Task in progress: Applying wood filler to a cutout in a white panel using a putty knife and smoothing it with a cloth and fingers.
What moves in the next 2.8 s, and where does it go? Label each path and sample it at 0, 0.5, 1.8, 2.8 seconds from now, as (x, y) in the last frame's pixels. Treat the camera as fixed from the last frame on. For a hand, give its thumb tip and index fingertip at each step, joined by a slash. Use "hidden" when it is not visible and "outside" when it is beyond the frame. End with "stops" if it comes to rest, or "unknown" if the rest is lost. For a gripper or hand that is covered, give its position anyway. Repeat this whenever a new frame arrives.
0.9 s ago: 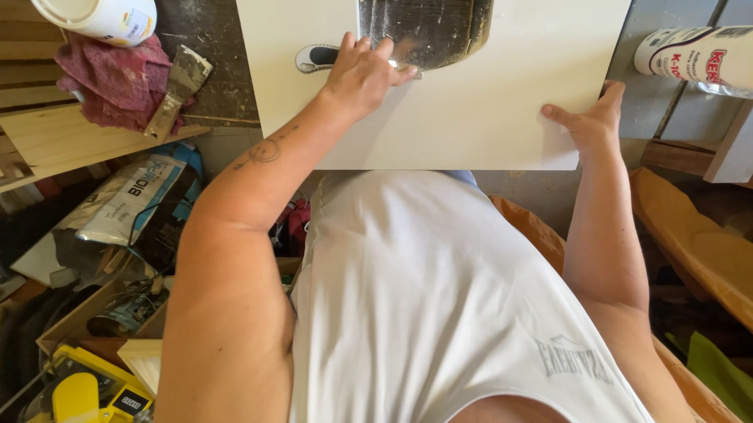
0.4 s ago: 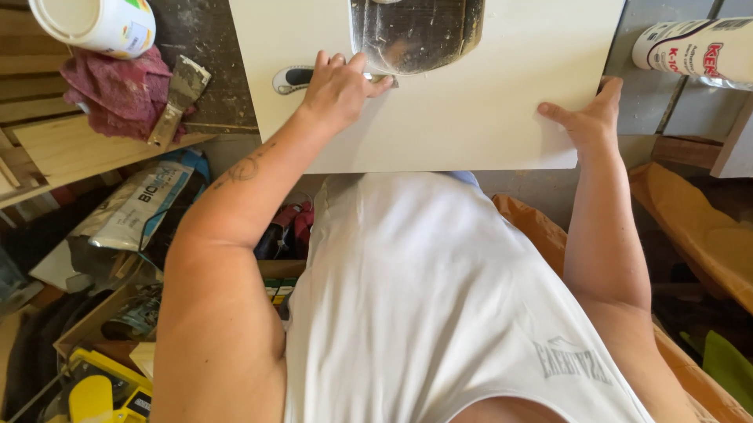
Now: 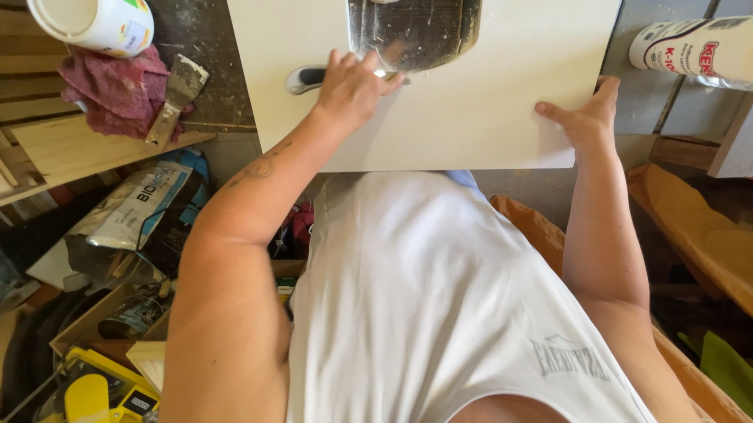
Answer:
white and black utility knife: (346, 80) (328, 131) (337, 78) hidden
left hand: (368, 81)/(408, 79) (336, 140)/(360, 104) (338, 97)/(350, 48) (310, 90)/(326, 52)
right hand: (539, 106)/(593, 83) (488, 115)/(541, 72) (447, 115)/(500, 44) (449, 114)/(502, 42)

